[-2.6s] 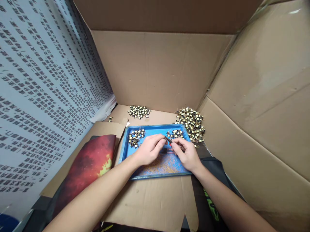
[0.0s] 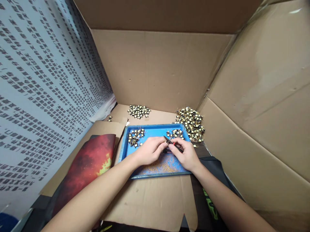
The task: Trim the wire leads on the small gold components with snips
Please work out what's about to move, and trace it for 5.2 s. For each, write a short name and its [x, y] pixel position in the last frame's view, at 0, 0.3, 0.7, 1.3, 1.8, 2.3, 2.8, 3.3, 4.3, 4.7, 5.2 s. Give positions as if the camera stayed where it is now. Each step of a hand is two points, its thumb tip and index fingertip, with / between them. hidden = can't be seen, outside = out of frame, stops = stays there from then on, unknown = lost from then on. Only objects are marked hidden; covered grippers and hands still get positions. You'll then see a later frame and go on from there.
red-handled snips: [174, 145] [174, 146] [174, 147] [173, 144] [178, 139] [175, 144] [185, 136] [169, 153] [171, 157] stops
left hand: [168, 144]/[167, 150] [168, 145]/[167, 150] [170, 146]/[165, 152] [169, 143]/[170, 151] [165, 137]/[165, 144] [165, 138]/[165, 145] [167, 145]/[169, 149] [163, 143]/[173, 139] [170, 143]/[174, 141] [170, 142]/[175, 142] [168, 139]/[171, 145]
right hand: [169, 146]/[168, 147] [168, 149]/[168, 150] [168, 149]/[170, 152] [170, 144]/[171, 154] [174, 140]/[171, 144] [172, 146]/[169, 145] [179, 134]/[176, 139] [165, 154]/[163, 151] [164, 153]/[164, 147] [170, 145]/[168, 145] [171, 144]/[170, 149]

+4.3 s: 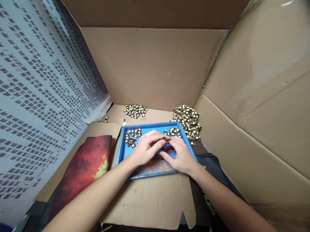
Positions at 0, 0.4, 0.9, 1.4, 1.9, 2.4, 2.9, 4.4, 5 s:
small gold and black component: [165, 139] [166, 139] [165, 141] [165, 142] [165, 142] [165, 144] [166, 143] [167, 145] [168, 145]
left hand: [166, 142]/[171, 139] [166, 141]/[171, 141] [165, 138]/[167, 144] [165, 139]/[165, 148] [166, 143]/[167, 143] [167, 148]/[165, 146] [170, 147]/[164, 146] [170, 148]/[164, 148] [170, 149]/[164, 150]
right hand: [162, 152]/[161, 146] [166, 144]/[165, 144] [167, 143]/[167, 148] [167, 144]/[167, 149] [168, 141]/[168, 146] [169, 139]/[167, 142] [168, 143]/[169, 145] [170, 145]/[171, 149] [172, 145]/[173, 147]

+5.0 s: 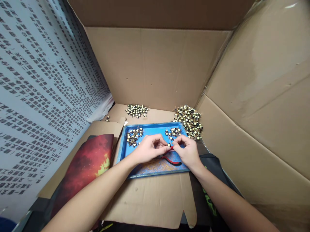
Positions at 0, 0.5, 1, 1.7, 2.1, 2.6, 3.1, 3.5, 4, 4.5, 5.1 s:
right hand: [174, 144]/[175, 147] [171, 144]/[172, 146] [169, 144]/[172, 145] [171, 143]/[171, 146] [171, 143]/[172, 145] [171, 142]/[172, 144] [171, 142]/[172, 144] [170, 143]/[170, 145] [170, 143]/[169, 139] [170, 142]/[169, 144] [171, 143]/[171, 146]

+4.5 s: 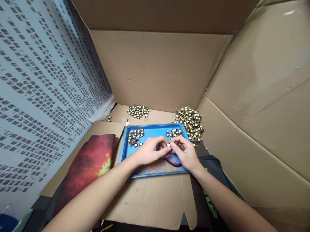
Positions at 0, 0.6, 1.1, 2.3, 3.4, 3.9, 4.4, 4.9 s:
left hand: [173, 149]/[170, 149] [171, 148]/[168, 155] [169, 145]/[166, 155] [164, 145]/[158, 151] [166, 149]/[159, 154] [164, 147]/[160, 154] stops
right hand: [171, 143]/[170, 145] [172, 144]/[172, 146] [176, 139]/[175, 142] [170, 143]/[170, 141] [171, 145]/[170, 145] stops

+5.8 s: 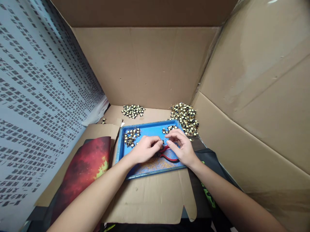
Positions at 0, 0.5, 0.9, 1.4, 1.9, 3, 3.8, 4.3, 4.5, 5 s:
right hand: [168, 141]/[165, 139] [167, 141]/[167, 142] [167, 143]/[169, 146] [168, 140]/[167, 142] [165, 143]/[163, 142] [165, 143]/[164, 143] [165, 142]/[166, 145] stops

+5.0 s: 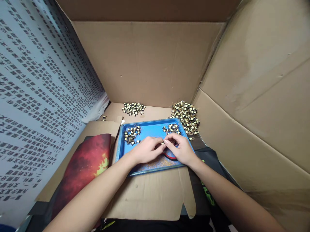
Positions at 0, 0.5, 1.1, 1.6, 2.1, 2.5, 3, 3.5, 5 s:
left hand: [166, 146]/[163, 151] [167, 144]/[162, 150] [167, 145]/[162, 151] [167, 146]/[163, 151] [167, 146]/[163, 151] [166, 147]/[164, 151] [163, 150]/[164, 150] [164, 148]/[164, 150] [166, 139]/[164, 148]

